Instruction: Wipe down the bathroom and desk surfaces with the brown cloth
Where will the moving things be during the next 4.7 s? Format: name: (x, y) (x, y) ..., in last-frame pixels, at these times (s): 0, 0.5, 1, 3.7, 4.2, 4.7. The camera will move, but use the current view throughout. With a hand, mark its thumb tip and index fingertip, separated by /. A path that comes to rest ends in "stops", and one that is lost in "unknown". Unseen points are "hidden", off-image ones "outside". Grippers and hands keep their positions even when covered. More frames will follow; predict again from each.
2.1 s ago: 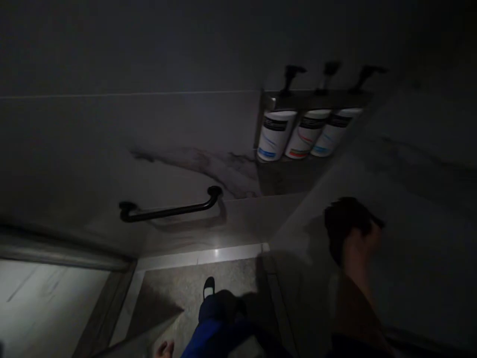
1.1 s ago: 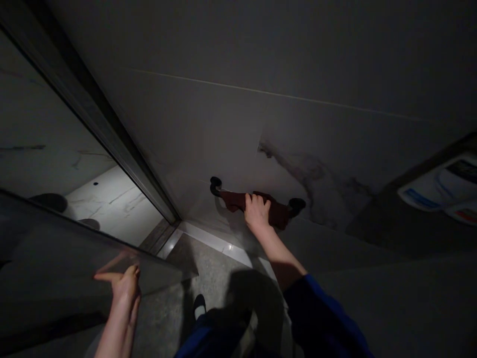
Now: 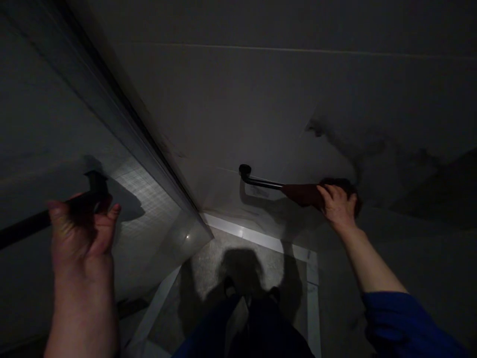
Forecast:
brown cloth: (322, 197) (324, 196) (324, 196) (275, 190) hidden hidden
glass shower door: (82, 199) (41, 195) (40, 181) (140, 201) stops
left hand: (57, 191)/(85, 196) (62, 160)/(84, 158) (47, 144)/(71, 146) unknown
right hand: (323, 200)/(319, 187) (320, 200)/(320, 188) (320, 200)/(319, 188) (261, 186)/(262, 176) unknown

